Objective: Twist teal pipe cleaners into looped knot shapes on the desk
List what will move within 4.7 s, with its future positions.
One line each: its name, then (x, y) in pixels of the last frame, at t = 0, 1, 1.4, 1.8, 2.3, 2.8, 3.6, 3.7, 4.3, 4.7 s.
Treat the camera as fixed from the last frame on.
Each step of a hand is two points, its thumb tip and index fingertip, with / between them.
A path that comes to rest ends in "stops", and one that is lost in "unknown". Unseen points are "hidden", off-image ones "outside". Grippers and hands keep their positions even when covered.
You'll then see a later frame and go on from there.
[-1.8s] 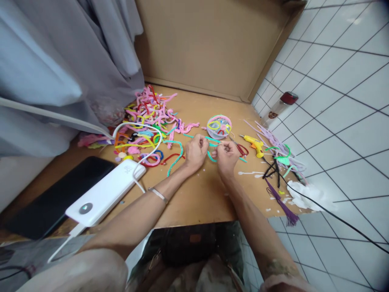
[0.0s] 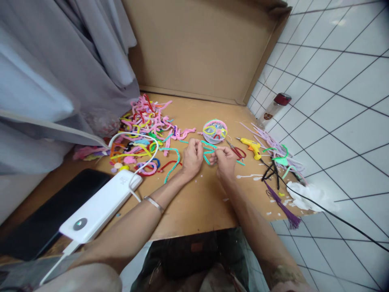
left hand: (200, 143)/(200, 147) (206, 148)/(206, 151) (206, 148)/(205, 151) (202, 145)/(202, 150) (201, 145)/(201, 149) (203, 146)/(203, 150) (202, 146)/(203, 149) (202, 146)/(203, 149) (210, 149)/(209, 152) (208, 148)/(205, 150)
right hand: (216, 151)/(216, 151) (216, 150)/(212, 153) (214, 150)/(211, 153) (214, 151)/(207, 151) (211, 150)/(210, 148) (209, 150)/(211, 154) (205, 152)/(207, 155) (205, 153)/(207, 155) (207, 153)/(213, 159) (209, 151)/(213, 153)

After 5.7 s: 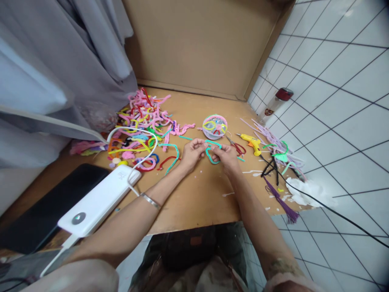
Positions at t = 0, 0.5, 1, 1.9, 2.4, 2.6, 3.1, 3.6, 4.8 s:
left hand: (211, 144)/(204, 146) (209, 142)/(204, 145) (206, 142)/(202, 144) (209, 144)/(203, 146) (210, 143)/(205, 145) (209, 142)/(206, 145) (213, 147)/(209, 149) (213, 145)/(209, 149) (212, 149)/(212, 151)
right hand: (209, 146)/(212, 151) (205, 150)/(208, 151) (202, 150)/(207, 153) (208, 147)/(210, 150) (204, 147)/(210, 153) (207, 146)/(211, 150) stops

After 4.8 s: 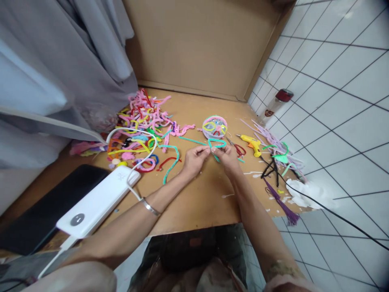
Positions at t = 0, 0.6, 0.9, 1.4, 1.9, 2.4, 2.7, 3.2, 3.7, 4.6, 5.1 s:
teal pipe cleaner: (215, 147) (215, 147) (211, 146) (211, 142) (210, 143) (209, 141) (211, 145) (214, 145) (215, 145) (218, 157) (216, 153)
left hand: (212, 150)/(212, 152) (214, 152)/(211, 154) (211, 148)/(207, 152) (211, 146)/(209, 150) (211, 146)/(208, 152) (208, 145)/(206, 148) (210, 146)/(209, 151) (212, 147)/(210, 156) (214, 148)/(210, 152) (218, 156)/(214, 161) (217, 153)/(212, 158)
right hand: (208, 148)/(212, 150) (208, 152)/(215, 154) (211, 148)/(212, 154) (209, 147)/(212, 151) (211, 150)/(210, 154) (210, 148)/(207, 148) (207, 147)/(209, 152) (211, 146)/(213, 150) (210, 147)/(215, 152) (214, 144)/(219, 153) (218, 142)/(218, 149)

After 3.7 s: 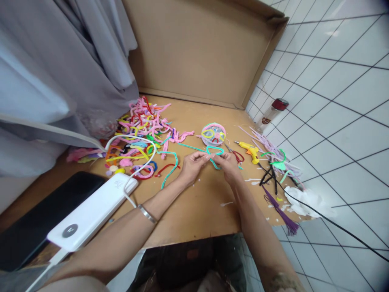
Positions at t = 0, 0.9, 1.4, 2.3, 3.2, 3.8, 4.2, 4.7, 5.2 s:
teal pipe cleaner: (213, 152) (217, 165) (214, 160) (211, 155) (210, 156) stops
left hand: (213, 155)/(209, 159) (217, 164)/(212, 168) (216, 160)/(210, 165) (207, 157)/(205, 159) (208, 157)/(203, 159) (208, 158)/(204, 160) (210, 158)/(206, 160) stops
right hand: (208, 155)/(213, 160) (213, 152)/(217, 160) (217, 149)/(216, 156) (218, 150)/(215, 146) (215, 153)/(211, 153) (214, 154)/(207, 150) stops

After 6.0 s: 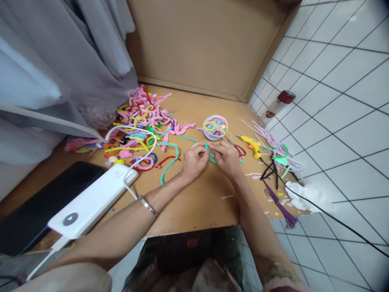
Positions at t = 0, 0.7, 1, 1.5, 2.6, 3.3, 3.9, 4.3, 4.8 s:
teal pipe cleaner: (211, 154) (212, 156) (212, 151) (217, 150) (214, 153) (215, 147) (225, 161) (226, 161) (224, 156)
left hand: (209, 152)/(209, 157) (209, 154)/(209, 159) (211, 150)/(208, 153) (211, 151)/(209, 154) (213, 152)/(209, 156) (205, 150)/(203, 153) (222, 169)/(215, 173) (225, 171)/(220, 172) (221, 162)/(216, 166)
right hand: (214, 150)/(206, 146) (216, 150)/(207, 147) (217, 146)/(212, 142) (222, 144)/(221, 147) (217, 146)/(211, 140) (230, 137)/(222, 148) (228, 138)/(221, 148) (227, 139)/(221, 136) (222, 145)/(216, 140)

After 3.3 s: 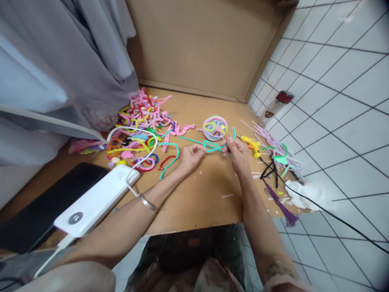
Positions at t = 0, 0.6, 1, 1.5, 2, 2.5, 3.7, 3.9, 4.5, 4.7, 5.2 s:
teal pipe cleaner: (215, 147) (224, 160) (226, 161) (224, 156) (224, 156) (218, 146) (214, 145) stops
left hand: (205, 150)/(204, 153) (222, 168)/(215, 172) (225, 170)/(220, 171) (221, 162)/(216, 165) (222, 159)/(216, 162) (214, 150)/(210, 154) (211, 148)/(207, 156) (210, 148)/(207, 154) (209, 147)/(207, 152) (209, 146)/(206, 150) (211, 147)/(206, 144)
right hand: (229, 137)/(222, 147) (227, 138)/(221, 148) (226, 138)/(221, 136) (221, 145)/(215, 140) (218, 145)/(212, 143) (209, 152)/(205, 150) (208, 148)/(206, 147) (208, 148)/(207, 145) (207, 149)/(207, 149) stops

